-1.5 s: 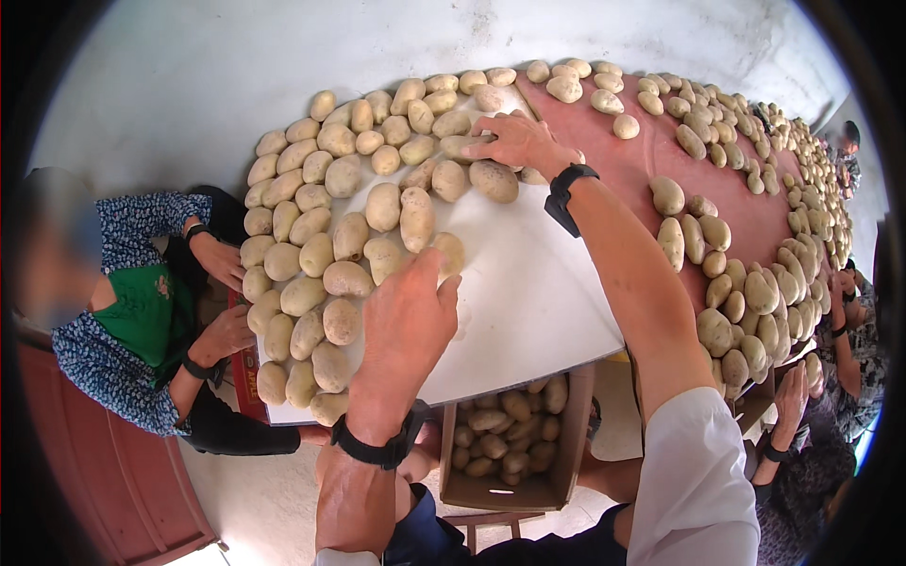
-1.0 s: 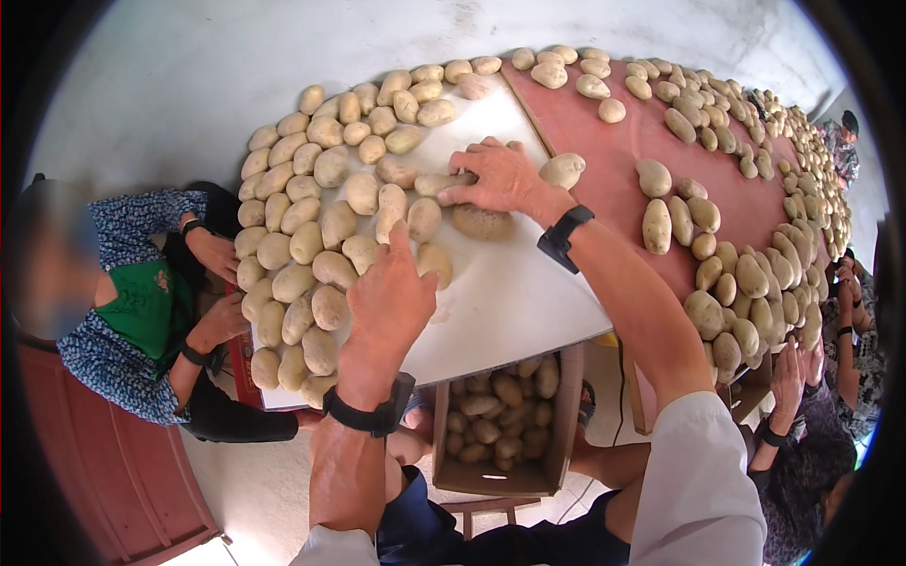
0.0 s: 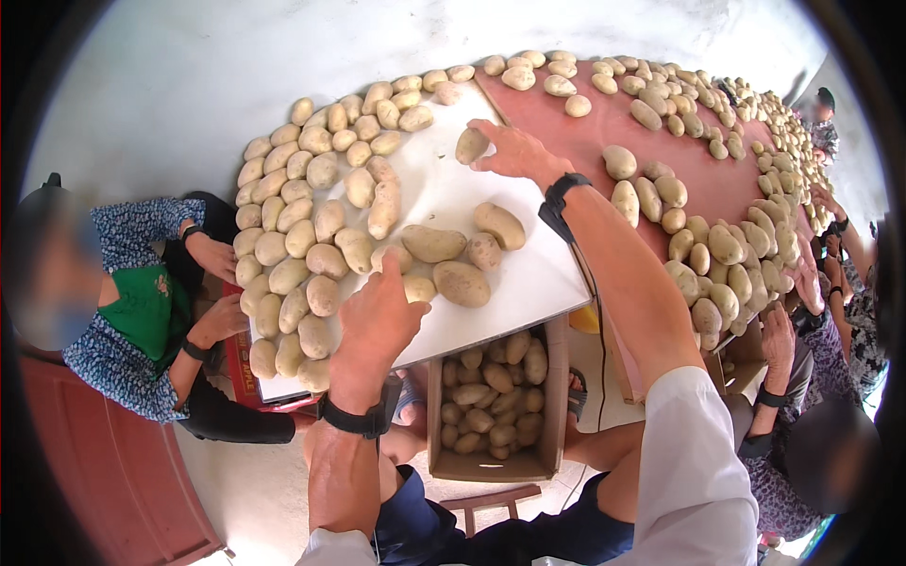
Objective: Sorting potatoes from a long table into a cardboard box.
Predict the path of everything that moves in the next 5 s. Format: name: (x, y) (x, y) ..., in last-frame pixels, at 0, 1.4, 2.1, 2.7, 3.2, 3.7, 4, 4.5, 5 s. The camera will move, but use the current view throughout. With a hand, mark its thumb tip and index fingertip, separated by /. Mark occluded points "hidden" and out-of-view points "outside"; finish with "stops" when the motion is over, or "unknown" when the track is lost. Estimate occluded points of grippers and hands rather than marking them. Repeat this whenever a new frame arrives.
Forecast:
large pale oblong potato: (473, 143) (573, 237) (602, 426) (552, 470) (547, 486) (546, 502) (541, 468) (593, 393) (603, 385)
large brown oval potato: (462, 283) (456, 282) hidden hidden hidden hidden hidden (465, 309) (465, 309)
left hand: (416, 311)/(385, 255) (487, 348)/(471, 310) (543, 291)/(534, 240) (409, 234)/(457, 211) (398, 237)/(456, 206) (403, 241)/(452, 219) (404, 238)/(444, 207) (485, 252)/(484, 212) (523, 287)/(510, 221)
right hand: (472, 165)/(468, 131) (563, 206)/(566, 187) (570, 298)/(566, 245) (535, 321)/(510, 278) (521, 332)/(517, 288) (520, 333)/(516, 288) (536, 323)/(530, 266) (593, 270)/(565, 239) (598, 264)/(571, 229)

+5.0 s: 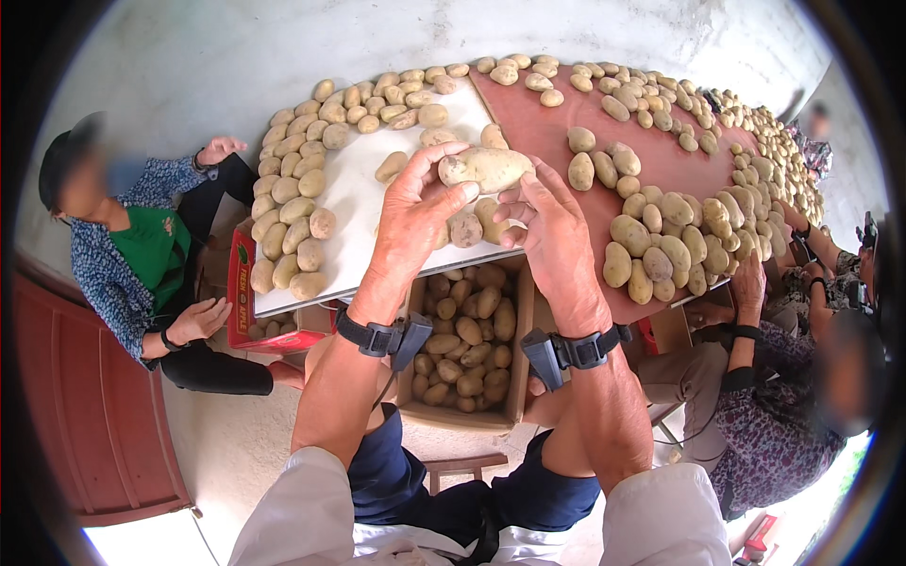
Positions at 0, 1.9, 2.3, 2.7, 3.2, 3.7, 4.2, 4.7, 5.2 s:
large pale oblong potato: (484, 168) (520, 173) (517, 178) (528, 171) (550, 201) (517, 224) (477, 265) (425, 367) (425, 367)
small reddish-brown potato: (464, 228) (464, 228) (470, 226) (465, 200) (476, 187) (441, 195) (445, 209) (448, 223) (470, 240)
left hand: (473, 190)/(465, 146) (435, 184)/(437, 167) (466, 245)/(462, 221) (470, 224)/(465, 186) (459, 167)/(479, 156) (438, 159)/(457, 164) (423, 142)/(438, 150) (461, 162)/(481, 184) (488, 178)/(506, 199)
right hand: (531, 177)/(519, 164) (553, 166)/(545, 142) (554, 167)/(544, 146) (577, 164)/(562, 146) (564, 197)/(567, 170) (536, 184)/(517, 187) (475, 241)/(470, 228) (477, 201)/(476, 200) (455, 246)/(469, 209)

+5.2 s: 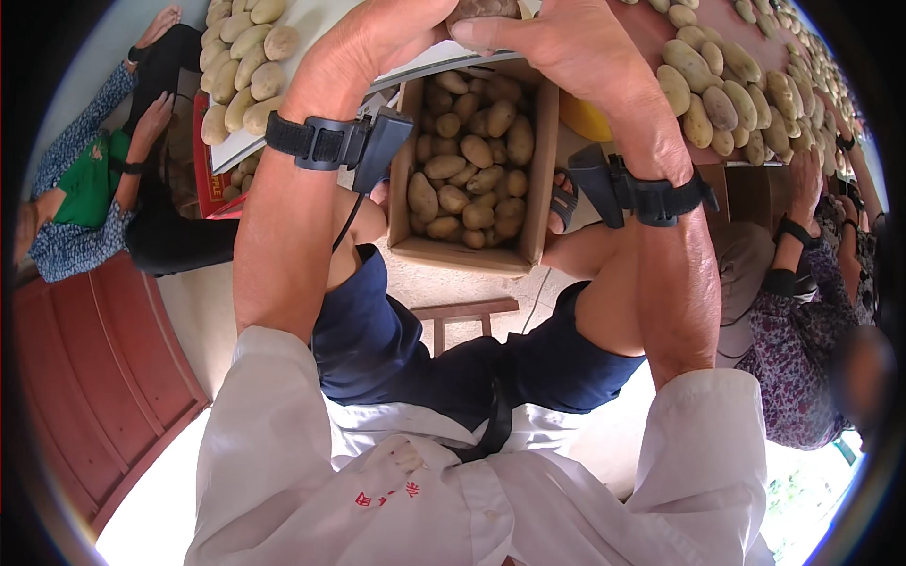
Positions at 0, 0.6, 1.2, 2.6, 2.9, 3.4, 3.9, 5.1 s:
small reddish-brown potato: (481, 17) (504, 157) hidden hidden hidden hidden hidden hidden
yellowish oval potato: (372, 27) (372, 27) (381, 25) (375, 63) (456, 122) hidden hidden hidden
left hand: outside outside (378, 51)/(379, 13) (370, 60)/(382, 49) (463, 122)/(469, 105) (407, 22)/(379, 14) (439, 28)/outside outside
right hand: (459, 13)/outside (499, 51)/(509, 57) (530, 22)/(540, 35) (531, 18)/(532, 22) (518, 17)/(519, 16) (538, 11)/(546, 26) (559, 8)/(562, 25) (547, 8)/(558, 34)

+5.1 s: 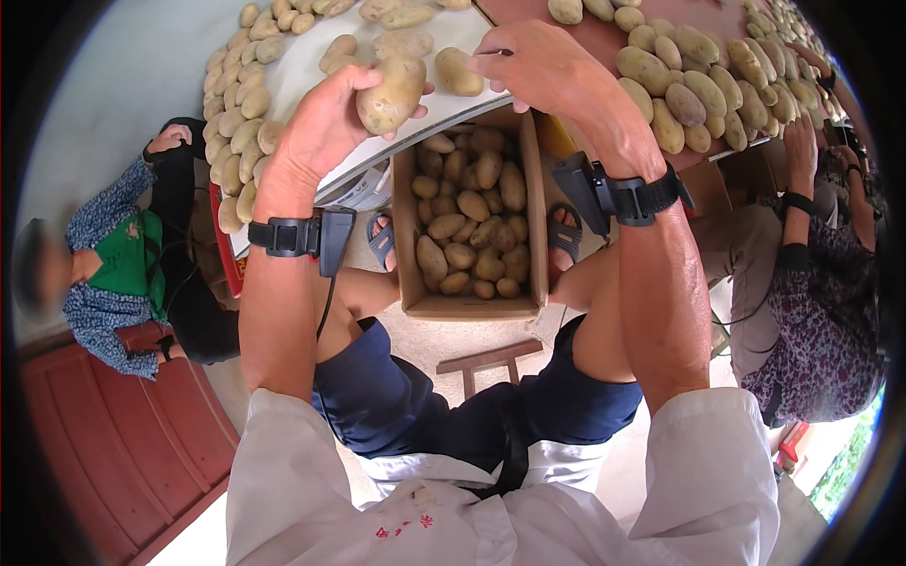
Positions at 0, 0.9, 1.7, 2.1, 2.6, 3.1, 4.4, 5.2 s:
large brown oval potato: (391, 93) (384, 85) (447, 288) stops
tan oblong potato: (459, 71) (459, 71) (459, 71) (453, 72) (450, 93) (453, 150) hidden hidden
long greenish potato: (403, 44) (403, 44) (403, 44) (403, 44) (403, 44) (403, 44) (395, 47) (414, 68)
left hand: (378, 70)/(415, 68) (376, 42)/(397, 39) (403, 124)/(410, 122) (356, 68)/(368, 62) (362, 62)/(373, 55) (345, 57)/(360, 53) (276, 64)/(292, 50) (272, 65)/(290, 52)
right hand: (480, 61)/(501, 81) (475, 55)/(496, 70) (472, 55)/(484, 60) (455, 72)/(469, 50) (457, 96)/(467, 81) (451, 158)/(453, 132) (431, 57)/(435, 33) (435, 74)/(433, 47)

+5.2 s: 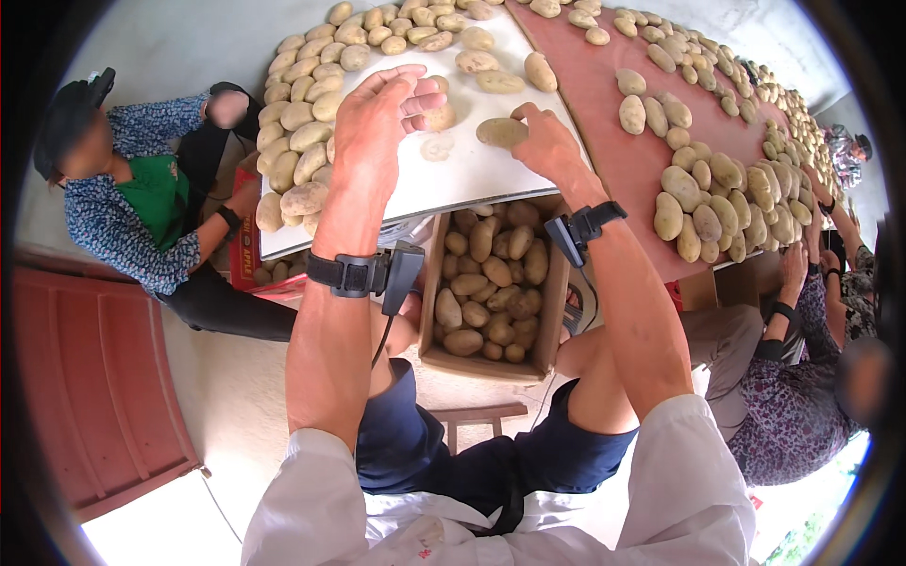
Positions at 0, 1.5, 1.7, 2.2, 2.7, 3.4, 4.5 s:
long greenish potato: (501, 133) (496, 244) (516, 248) (528, 282) stops
small pinkish oblong potato: (435, 86) (435, 86) (435, 86) (435, 86) (435, 86) (435, 86) (464, 126)
rounded tan potato: (437, 116) (437, 116) (437, 116) (437, 116) (437, 116) (437, 116) (459, 148)
left hand: (408, 77)/(421, 73) (419, 61)/(432, 65) (428, 59)/(440, 64) (422, 62)/(432, 63) (393, 70)/(401, 64) (365, 67)/(371, 60) (363, 65)/(376, 57)
right hand: (515, 144)/(517, 119) (505, 262)/(487, 221) (520, 258)/(508, 221) (539, 231)/(538, 215) (530, 205)/(528, 194) (472, 140)/(477, 113) (476, 163)/(459, 134)

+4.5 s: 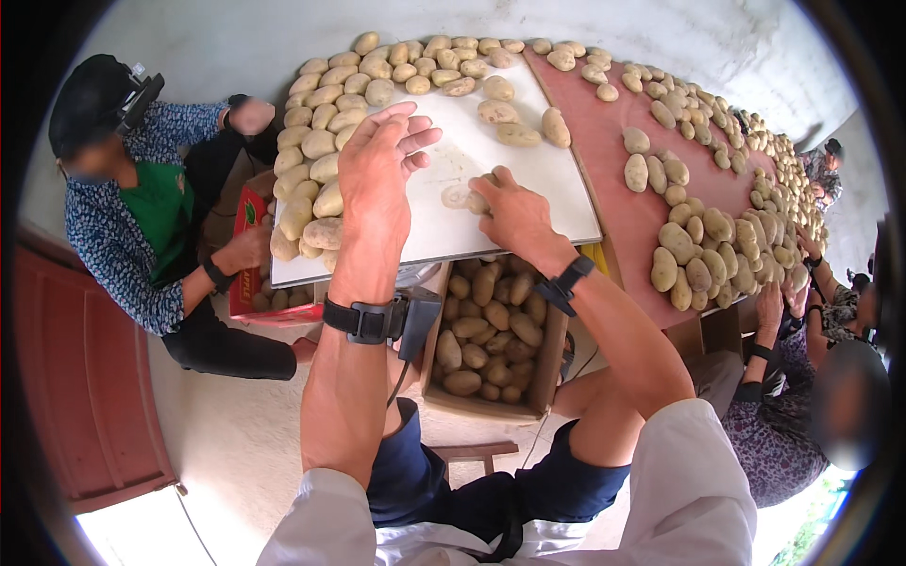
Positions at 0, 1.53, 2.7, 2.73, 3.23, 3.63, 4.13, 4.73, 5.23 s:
small pinkish oblong potato: (487, 183) (572, 194) (578, 193) (581, 193) (582, 199) (591, 254) (514, 299) hidden hidden
rounded tan potato: (478, 202) hidden (506, 198) (506, 198) (506, 198) (506, 198) (506, 198) (495, 197) (518, 216)
left hand: (401, 117)/(412, 107) (543, 182)/(539, 185) (547, 212)/(559, 133) (547, 211)/(560, 132) (549, 224)/(557, 135) (521, 214)/(537, 153) (502, 181)/(507, 160) (491, 206)/(483, 177) (518, 227)/(509, 202)
right hand: (492, 216)/(477, 185) (544, 208)/(549, 169) (575, 176)/(545, 176) (577, 175)/(545, 179) (579, 176)/(547, 185) (575, 232)/(557, 224) (517, 292)/(514, 280) (566, 200)/(549, 197) (586, 190)/(566, 187)

